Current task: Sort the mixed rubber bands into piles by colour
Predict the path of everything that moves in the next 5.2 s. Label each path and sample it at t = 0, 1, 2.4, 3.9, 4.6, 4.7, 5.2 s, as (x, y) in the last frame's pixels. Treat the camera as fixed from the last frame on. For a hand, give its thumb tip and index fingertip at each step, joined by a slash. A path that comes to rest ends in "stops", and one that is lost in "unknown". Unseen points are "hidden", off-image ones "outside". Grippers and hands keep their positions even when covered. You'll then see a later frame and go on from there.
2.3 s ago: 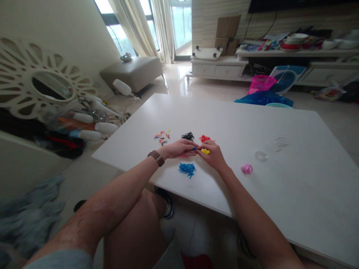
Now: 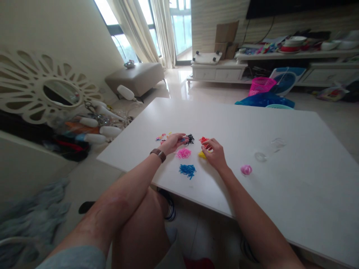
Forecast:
blue rubber band: (183, 140) (192, 159) (191, 165) hidden hidden hidden hidden
left hand: (185, 137)/(186, 135) (192, 158)/(198, 152) (165, 142)/(164, 143) (199, 147)/(195, 146) (192, 145)/(195, 145) (192, 144)/(194, 146) (198, 147)/(196, 148)
right hand: (202, 146)/(201, 146) (191, 162)/(192, 162) (192, 165)/(191, 165) (197, 152)/(196, 151) (201, 149)/(199, 150) stops

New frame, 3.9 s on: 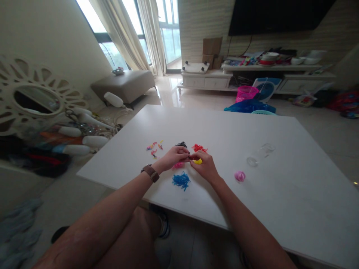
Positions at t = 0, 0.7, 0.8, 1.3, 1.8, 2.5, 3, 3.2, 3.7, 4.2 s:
black rubber band: (189, 156) (191, 154) (191, 154) (191, 154) (171, 148) (183, 144) hidden hidden hidden hidden
blue rubber band: hidden hidden hidden hidden hidden hidden hidden (192, 156) (202, 146) (206, 144)
red rubber band: hidden hidden hidden hidden hidden hidden hidden hidden (187, 156) (198, 153)
left hand: (192, 155)/(188, 154) (186, 154)/(188, 153) (186, 152)/(188, 154) (191, 156)/(189, 156) (173, 147)/(172, 149) (178, 146)/(182, 146) (189, 156)/(193, 152) (189, 155)/(191, 152) (190, 153)/(186, 154) (201, 156)/(200, 159)
right hand: (191, 160)/(190, 160) (194, 156)/(193, 158) (194, 157)/(193, 158) (194, 156)/(193, 157) (194, 156)/(194, 156) (193, 157)/(192, 157) (191, 158)/(189, 157) (193, 156)/(192, 157) (205, 148)/(204, 150) (208, 146)/(208, 147)

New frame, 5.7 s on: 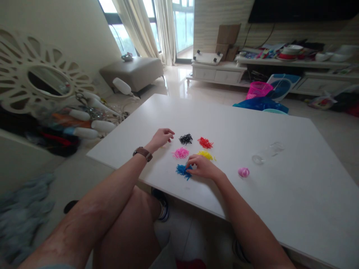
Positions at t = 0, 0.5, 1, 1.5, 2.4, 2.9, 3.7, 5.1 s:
left hand: (172, 137)/(174, 136) (179, 138)/(179, 140) (199, 148)/(198, 147) (186, 141)/(185, 140) (182, 138)/(181, 135) (171, 134)/(170, 132) (157, 133)/(156, 133) unknown
right hand: (188, 172)/(186, 172) (189, 166)/(187, 167) (201, 146)/(200, 147) (206, 149)/(203, 148) (204, 149)/(203, 149) (205, 150)/(204, 151) (211, 149)/(207, 151) (209, 146)/(207, 148)

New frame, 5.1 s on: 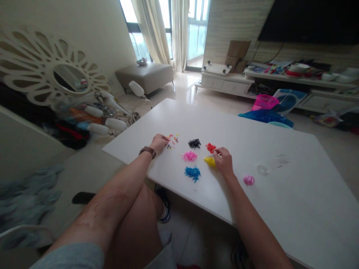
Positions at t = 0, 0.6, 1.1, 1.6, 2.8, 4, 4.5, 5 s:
pink rubber band: hidden (180, 140) (220, 152) (229, 158) hidden hidden hidden hidden
black rubber band: (169, 146) (169, 146) (169, 146) (169, 146) (169, 146) hidden hidden (182, 145)
right hand: (215, 152)/(213, 154) (224, 157)/(223, 159) (231, 163)/(230, 161) (229, 158)/(228, 158) (232, 146)/(228, 144) unknown

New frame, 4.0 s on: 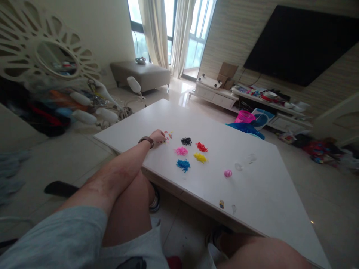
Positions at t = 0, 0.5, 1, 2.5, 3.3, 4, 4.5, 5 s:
black rubber band: hidden hidden (176, 141) (207, 154) (200, 144) (184, 138) hidden hidden
left hand: (166, 141)/(165, 140) (162, 142)/(164, 139) (178, 140)/(177, 137) (207, 156)/(207, 152) (201, 146)/(199, 142) (185, 136)/(183, 133) unknown

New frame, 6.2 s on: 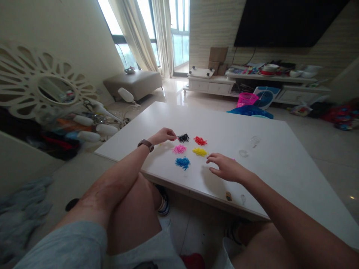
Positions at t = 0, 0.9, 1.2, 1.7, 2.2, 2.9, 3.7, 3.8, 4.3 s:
red rubber band: hidden hidden hidden (206, 150) (206, 150) (211, 152) (215, 147) (214, 146) (207, 140)
left hand: (177, 139)/(176, 139) (204, 151)/(205, 151) (207, 151)/(205, 149) (208, 151)/(206, 151) (208, 151)/(203, 150) (181, 136)/(181, 138) (166, 127)/(166, 127) (162, 126)/(162, 126) (159, 137)/(159, 134)
right hand: (210, 168)/(206, 166) (208, 162)/(201, 155) (207, 160)/(199, 155) (206, 158)/(201, 156) (209, 156)/(206, 158) (215, 154)/(210, 153) (217, 150)/(214, 148) (216, 148)/(213, 147) (206, 140)/(206, 141)

